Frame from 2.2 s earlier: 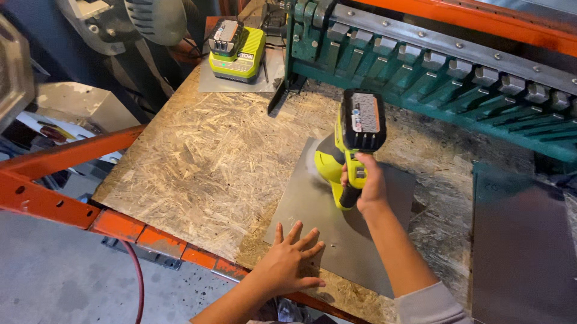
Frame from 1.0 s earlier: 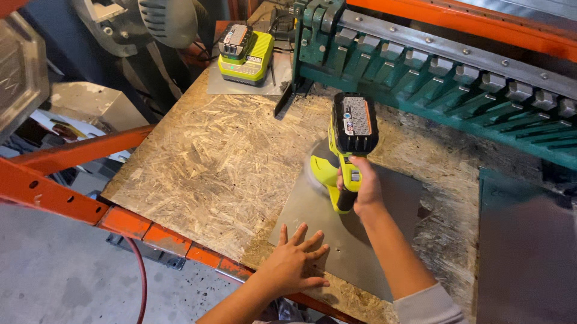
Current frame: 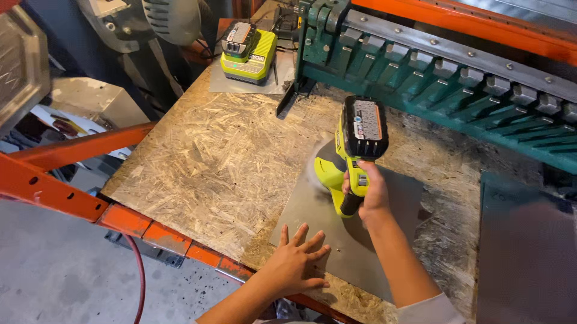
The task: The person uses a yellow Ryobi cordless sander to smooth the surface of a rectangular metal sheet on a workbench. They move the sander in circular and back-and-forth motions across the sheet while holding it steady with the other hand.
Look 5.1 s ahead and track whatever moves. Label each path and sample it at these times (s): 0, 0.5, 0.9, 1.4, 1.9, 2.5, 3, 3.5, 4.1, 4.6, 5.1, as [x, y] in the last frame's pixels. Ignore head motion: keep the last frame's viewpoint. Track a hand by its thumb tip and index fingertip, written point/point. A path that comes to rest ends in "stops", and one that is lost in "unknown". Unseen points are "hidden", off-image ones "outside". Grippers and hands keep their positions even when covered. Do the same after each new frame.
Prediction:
yellow Ryobi cordless sander: [351, 157] [347, 156] [360, 160] [358, 162] [353, 163] [345, 151] [354, 157] [349, 163] [347, 172] [361, 173] [391, 175]
right hand: [360, 161]/[350, 173] [354, 161]/[346, 172] [368, 164]/[359, 173] [366, 167]/[358, 175] [360, 168]/[351, 179] [353, 153]/[346, 161] [361, 161]/[355, 169] [357, 168]/[348, 178] [356, 179]/[345, 191] [371, 180]/[360, 192] [404, 180]/[392, 189]

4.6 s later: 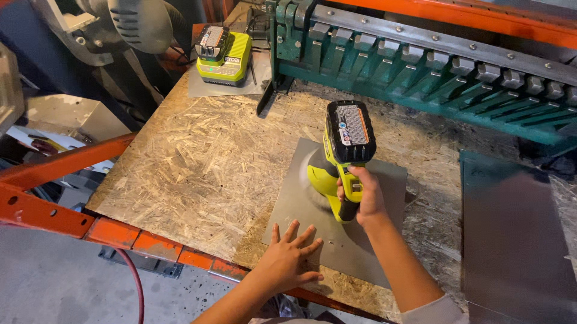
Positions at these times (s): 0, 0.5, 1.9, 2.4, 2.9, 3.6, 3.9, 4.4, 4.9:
yellow Ryobi cordless sander: [341, 163] [370, 162] [380, 154] [382, 160] [381, 155] [370, 152] [360, 153] [357, 150] [370, 150]
right hand: [350, 169]/[342, 181] [383, 166]/[373, 175] [391, 153]/[382, 163] [393, 161]/[382, 173] [394, 154]/[383, 167] [380, 151]/[372, 159] [370, 153]/[363, 163] [367, 150]/[358, 159] [382, 148]/[376, 157]

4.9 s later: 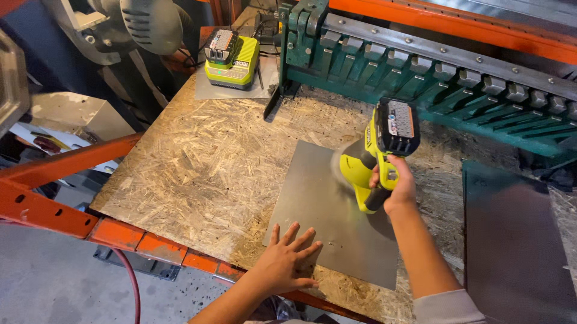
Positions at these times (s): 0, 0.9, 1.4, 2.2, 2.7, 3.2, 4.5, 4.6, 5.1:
yellow Ryobi cordless sander: [378, 157] [400, 163] [384, 167] [351, 156] [325, 148] [340, 149] [425, 177] [427, 178] [401, 171]
right hand: [390, 156]/[383, 164] [414, 162]/[405, 171] [397, 169]/[390, 177] [359, 158]/[352, 167] [332, 150]/[326, 160] [348, 151]/[341, 159] [438, 181]/[430, 188] [441, 181]/[432, 187] [412, 174]/[401, 182]

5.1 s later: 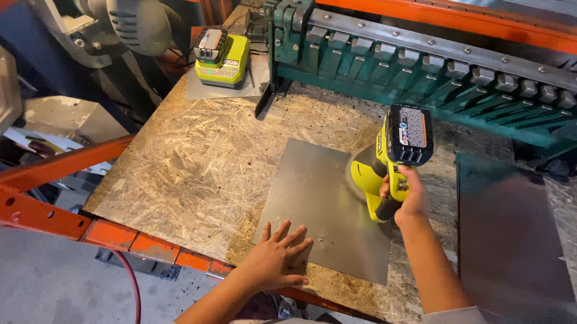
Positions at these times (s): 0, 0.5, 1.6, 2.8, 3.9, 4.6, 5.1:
yellow Ryobi cordless sander: [390, 165] [376, 164] [359, 163] [324, 161] [318, 168] [342, 172] [349, 185]
right hand: [401, 167]/[391, 175] [387, 168]/[379, 176] [369, 165]/[362, 173] [334, 166]/[327, 177] [329, 175]/[320, 191] [354, 179]/[345, 192] [364, 194]/[355, 205]

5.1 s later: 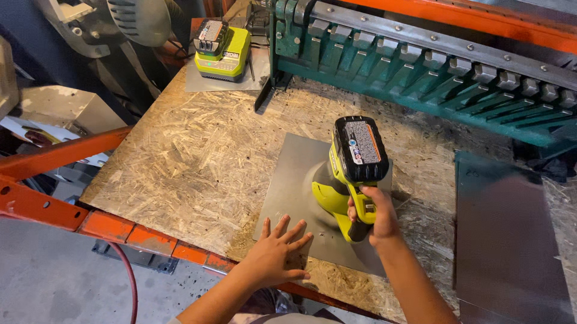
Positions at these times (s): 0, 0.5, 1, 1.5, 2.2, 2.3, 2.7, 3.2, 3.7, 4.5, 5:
yellow Ryobi cordless sander: [349, 179] [356, 185] [367, 186] [377, 191] [390, 195] [391, 197] [384, 204] [369, 212] [360, 222] [375, 235] [411, 227]
right hand: [364, 189]/[354, 200] [373, 195]/[361, 205] [383, 196]/[370, 207] [394, 202]/[379, 211] [406, 205]/[393, 212] [407, 208]/[394, 216] [401, 218]/[385, 227] [387, 230]/[369, 241] [381, 244]/[361, 258] [398, 260]/[378, 272] [432, 245]/[415, 252]

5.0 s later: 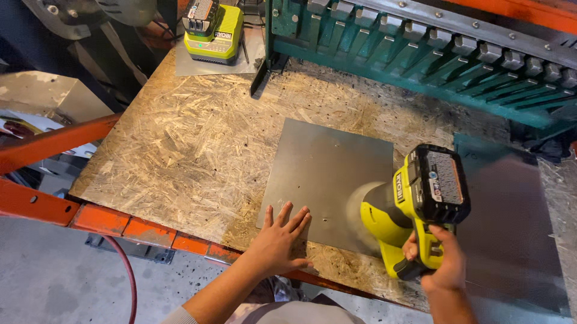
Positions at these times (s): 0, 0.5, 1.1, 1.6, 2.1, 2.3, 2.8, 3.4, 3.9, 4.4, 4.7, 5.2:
yellow Ryobi cordless sander: [414, 212] [409, 193] [395, 165] [372, 155] [351, 150] [345, 153] [346, 169] [389, 192] [399, 186] [403, 154] [396, 140] [351, 121]
light gray square metal sheet: [327, 188] [328, 188] [326, 187] [327, 188] [326, 189] [327, 189] [326, 188] [330, 189] [334, 187] [341, 168] [343, 163] [342, 159]
left hand: [312, 267]/[310, 214] [312, 267]/[311, 214] [311, 268]/[309, 214] [310, 266]/[309, 214] [310, 266]/[309, 213] [311, 267]/[310, 214] [311, 266]/[310, 213] [312, 264]/[311, 213] [315, 259]/[314, 209] [322, 235]/[324, 190] [325, 231]/[326, 186] [326, 227]/[326, 183]
right hand: [436, 228]/[418, 236] [429, 207]/[414, 215] [412, 175]/[398, 185] [386, 163]/[375, 172] [364, 159]/[353, 170] [359, 162]/[349, 173] [361, 182]/[348, 196] [406, 210]/[388, 220] [416, 199]/[401, 206] [417, 160]/[403, 170] [408, 142]/[391, 153] [361, 121]/[348, 135]

